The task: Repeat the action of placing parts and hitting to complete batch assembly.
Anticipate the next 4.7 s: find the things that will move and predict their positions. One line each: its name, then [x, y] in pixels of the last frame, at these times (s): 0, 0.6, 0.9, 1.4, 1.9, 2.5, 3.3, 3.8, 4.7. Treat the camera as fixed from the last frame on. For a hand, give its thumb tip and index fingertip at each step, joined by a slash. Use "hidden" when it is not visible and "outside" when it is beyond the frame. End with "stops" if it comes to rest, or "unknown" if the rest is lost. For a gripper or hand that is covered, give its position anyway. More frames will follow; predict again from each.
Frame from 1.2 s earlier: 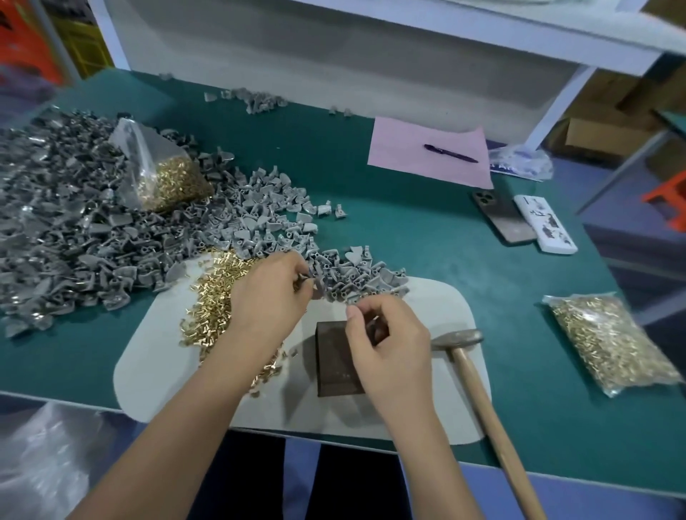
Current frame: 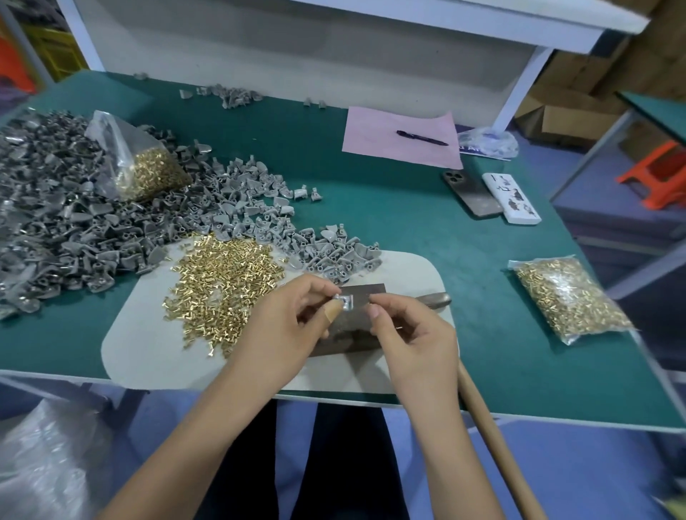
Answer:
hammer with wooden handle: [472, 395] [472, 395] [472, 395] [472, 395] [432, 332] [395, 330] [388, 334] [399, 327] [414, 318]
small gray plastic part: [343, 302] [332, 311] [330, 309] [328, 308] [337, 310] stops
left hand: [337, 304]/[339, 296] [328, 308]/[328, 305] [327, 308]/[327, 305] [326, 311]/[326, 305] [330, 310]/[326, 309] [330, 312]/[326, 303] stops
right hand: [375, 308]/[371, 299] [341, 309]/[335, 310] [337, 303]/[332, 311] [339, 301]/[332, 310] [428, 336]/[447, 335] [385, 305]/[383, 289] [377, 309]/[373, 293] [389, 300]/[384, 280] [427, 321]/[415, 293]

